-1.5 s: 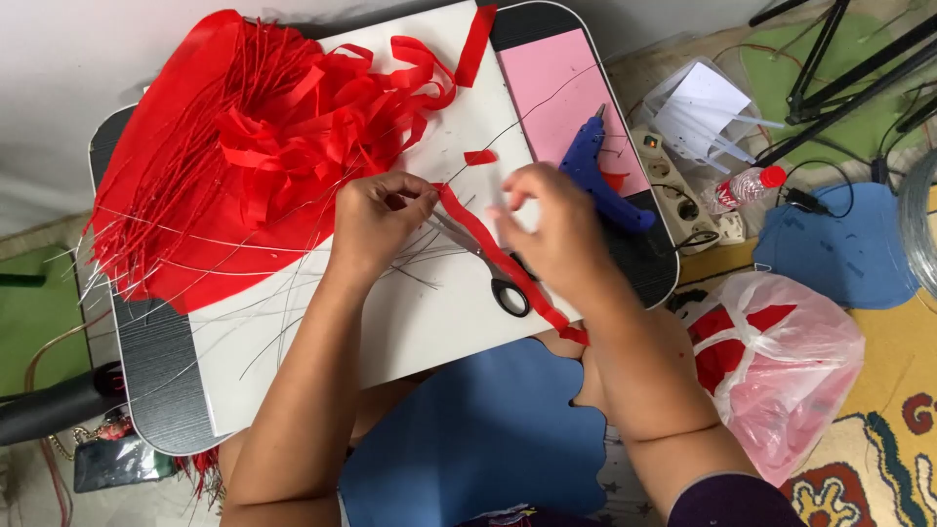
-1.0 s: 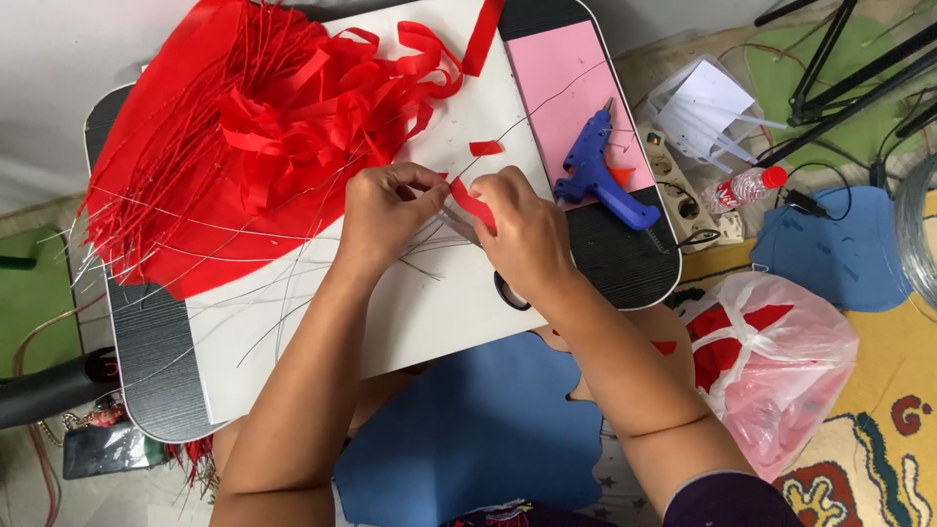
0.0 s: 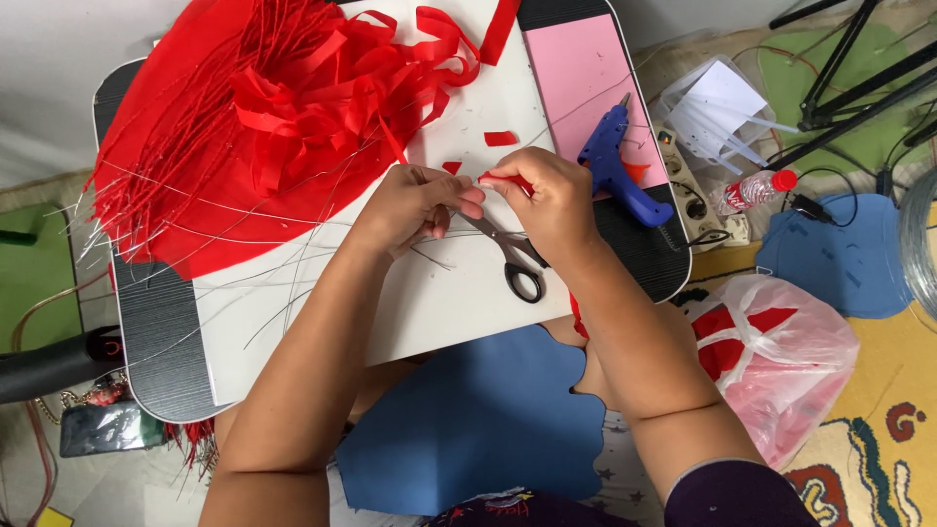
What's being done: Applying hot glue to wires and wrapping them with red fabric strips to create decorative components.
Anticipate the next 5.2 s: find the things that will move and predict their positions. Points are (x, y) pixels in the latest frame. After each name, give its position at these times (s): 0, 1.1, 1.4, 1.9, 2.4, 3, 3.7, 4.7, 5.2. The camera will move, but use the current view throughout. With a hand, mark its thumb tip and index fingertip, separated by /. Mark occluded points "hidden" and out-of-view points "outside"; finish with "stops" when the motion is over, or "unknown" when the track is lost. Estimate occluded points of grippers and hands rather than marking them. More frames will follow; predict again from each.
red fabric strip: (520, 184) (505, 190) (504, 191) (503, 180) (512, 182) (514, 184) (545, 249) stops
left hand: (467, 185)/(475, 194) (467, 180)/(466, 180) (461, 182)/(459, 178) (466, 189)/(469, 189) (476, 189)/(472, 182) (475, 187)/(473, 189) (475, 192)/(478, 188) (478, 196)/(478, 194) (482, 195)/(489, 199)

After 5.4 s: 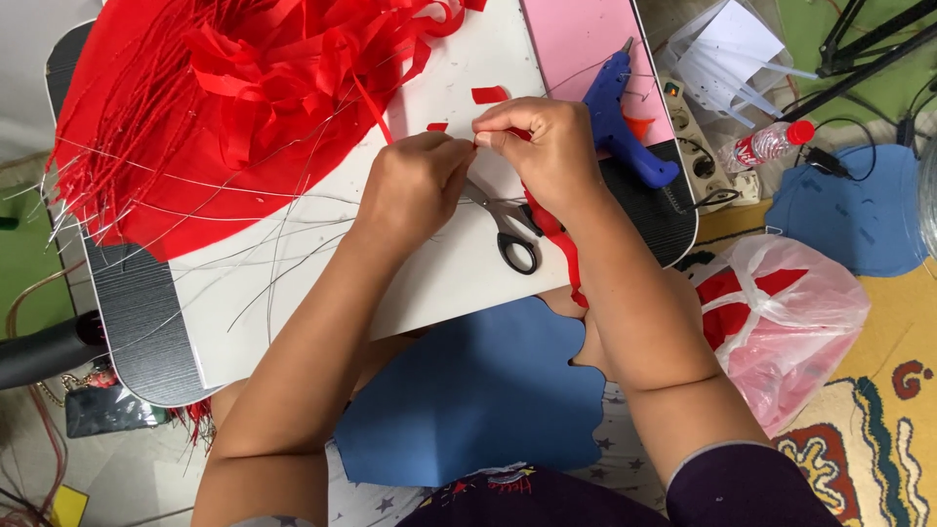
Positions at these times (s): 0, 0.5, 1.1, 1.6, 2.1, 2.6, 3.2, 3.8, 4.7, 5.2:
red fabric strip: (542, 217) (552, 225) (532, 215) (553, 225) (559, 230) (566, 237) (562, 245) (564, 240) stops
thin metal wire: (548, 92) (546, 86) (538, 91) (541, 84) (534, 88) (538, 117) (540, 110) (540, 116) stops
left hand: (464, 160)/(467, 156) (458, 141)/(479, 161) (460, 155)/(463, 156) (457, 147)/(480, 157) (464, 163)/(479, 168) (466, 164)/(463, 165) (472, 155)/(486, 175) (456, 138)/(485, 173) (467, 161)/(467, 163) (456, 136)/(485, 181)
right hand: (484, 140)/(476, 126) (481, 135)/(485, 131) (486, 150)/(481, 143) (477, 144)/(481, 140) (473, 154)/(480, 148) (478, 148)/(482, 144) (477, 150)/(484, 148) (479, 142)/(493, 150) (487, 147)/(491, 141) (489, 155)/(505, 149)

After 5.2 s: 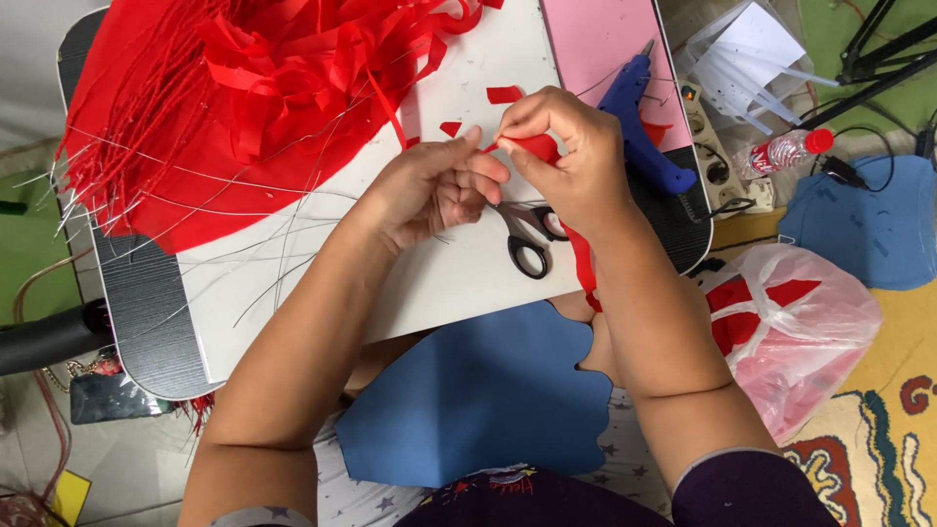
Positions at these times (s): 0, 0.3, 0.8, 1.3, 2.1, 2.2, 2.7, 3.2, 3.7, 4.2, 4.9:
red fabric strip: (571, 234) (572, 235) (577, 233) (580, 230) (570, 232) (569, 232) (574, 234) (576, 242) (522, 173) (575, 234) (525, 220)
thin metal wire: (553, 117) (558, 104) (558, 105) (560, 102) (552, 108) (551, 105) (554, 115) (554, 116) (547, 121) (532, 205) (490, 161)
left hand: (470, 131)/(498, 177) (488, 149)/(497, 172) (438, 108)/(496, 169) (495, 152)/(490, 145) (487, 157)/(488, 149) (486, 153)/(490, 140) (485, 153)/(494, 170) (484, 161)/(484, 155) (475, 155)/(480, 146) (482, 151)/(444, 26) (462, 48)/(457, 75)
right hand: (504, 151)/(521, 145) (508, 141)/(518, 140) (518, 143)/(529, 140) (504, 145)/(514, 132) (495, 143)/(500, 134) (493, 142)/(505, 136) (495, 146)/(497, 136) (492, 132)/(499, 142) (506, 134)/(502, 139) (526, 179)/(515, 186) (485, 126)/(476, 136)

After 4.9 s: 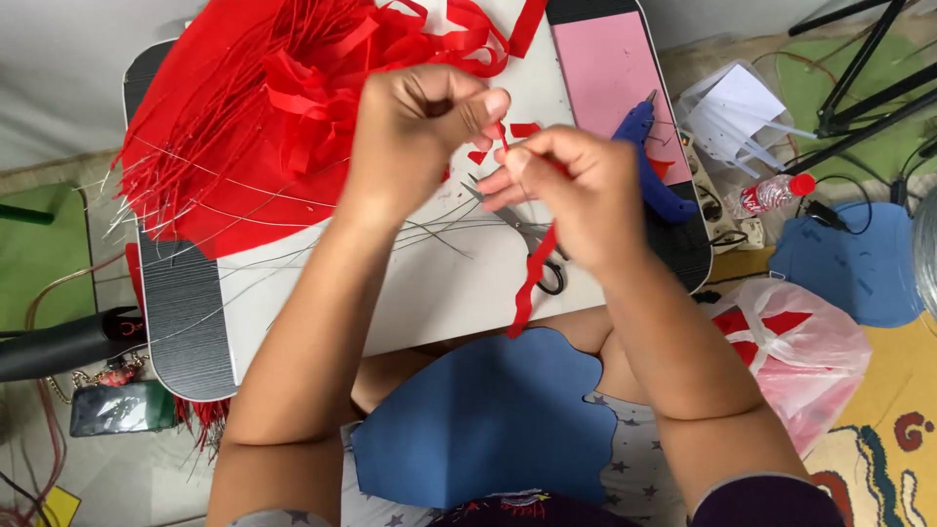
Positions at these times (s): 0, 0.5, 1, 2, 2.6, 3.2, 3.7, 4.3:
red fabric strip: (548, 242) (532, 238) (534, 247) (524, 256) (531, 259) (538, 269) (528, 274) (530, 281)
thin metal wire: (520, 190) (519, 193) (510, 206) (501, 230) (510, 233) (514, 228) (509, 241) (505, 243)
left hand: (505, 98)/(497, 119) (531, 120)/(500, 111) (501, 126)/(500, 133) (513, 160)/(509, 164) (528, 164)/(535, 170) (515, 168)/(521, 169) (531, 188)/(519, 177) (514, 183)/(531, 179)
right hand: (516, 161)/(507, 169) (506, 161)/(498, 160) (522, 172)/(510, 180) (513, 198)/(501, 202) (521, 199)/(517, 208) (518, 198)/(503, 208) (507, 207)/(506, 215) (510, 222)/(497, 232)

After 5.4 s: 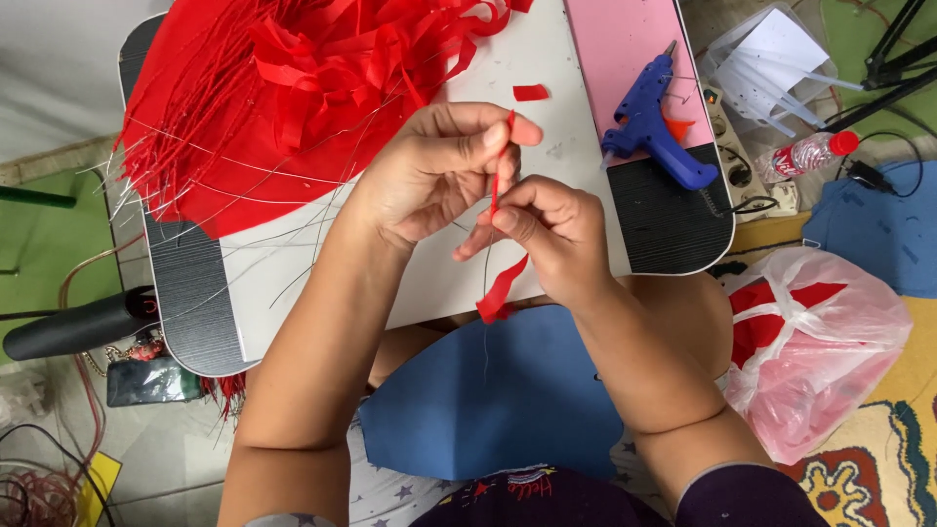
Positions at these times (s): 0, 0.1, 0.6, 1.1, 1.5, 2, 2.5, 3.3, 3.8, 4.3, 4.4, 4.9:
red fabric strip: (515, 269) (506, 261) (516, 260) (537, 271) (532, 264) (534, 273) (538, 265) (531, 278) (534, 284) (534, 287) (519, 276) (536, 255)
thin metal wire: (490, 234) (493, 229) (492, 229) (508, 217) (505, 213) (502, 217) (501, 213) (505, 201) (494, 203) (504, 198) (502, 199) (498, 213)
left hand: (500, 132)/(531, 133) (509, 133)/(539, 118) (497, 164)/(505, 162) (525, 176)/(502, 130) (501, 160)/(513, 153) (513, 166)/(507, 155) (497, 150)/(523, 116) (512, 156)/(521, 127) (492, 159)/(511, 151) (521, 168)/(497, 153) (513, 160)/(499, 154) (496, 162)/(515, 150)
right hand: (496, 218)/(495, 227) (500, 207)/(499, 215) (498, 211)/(498, 208) (509, 201)/(511, 209) (505, 208)/(505, 207) (500, 201)/(503, 209) (498, 212)/(498, 211) (501, 197)/(510, 203) (495, 204)/(491, 210) (500, 196)/(502, 205) (495, 196)/(498, 202) (501, 215)/(499, 222)

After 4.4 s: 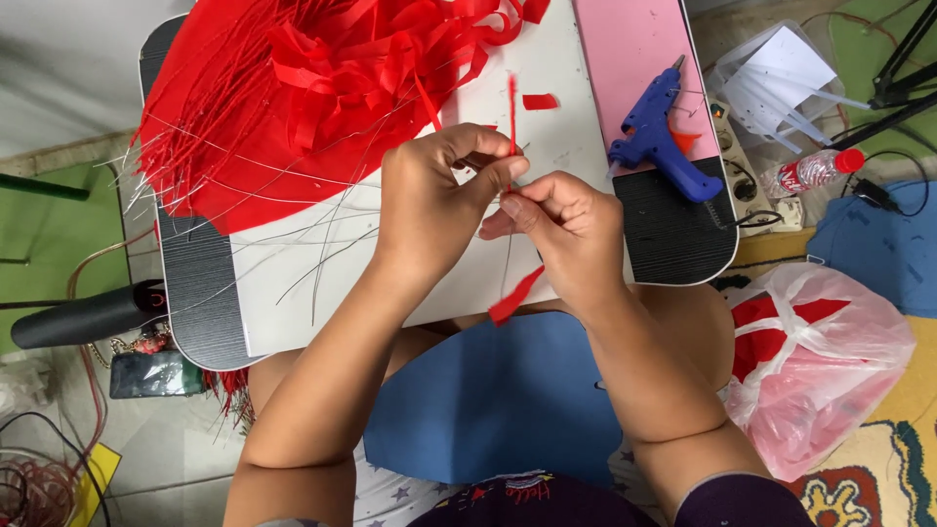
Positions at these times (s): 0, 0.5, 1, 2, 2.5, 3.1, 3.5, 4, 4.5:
red fabric strip: (527, 281) (545, 261) (527, 293) (548, 259) (500, 274) (510, 154) (546, 159) (561, 131) (579, 137)
thin metal wire: (512, 205) (508, 218) (511, 198) (507, 197) (532, 260) (513, 148) (526, 111) (536, 131) (540, 144)
left hand: (525, 167)/(512, 161) (509, 168)/(528, 158) (517, 166)/(515, 156) (505, 168)/(529, 153) (473, 170)/(507, 200) (508, 177)/(516, 139) (512, 139)/(521, 122) (513, 158)/(524, 142) (525, 169)/(531, 148)
right hand: (506, 202)/(508, 208) (511, 221)/(509, 228) (512, 203)/(507, 210) (511, 211)/(506, 220) (547, 254)/(555, 244) (519, 121)/(527, 120) (536, 96)/(554, 103) (541, 136)/(544, 130) (552, 143)/(552, 137)

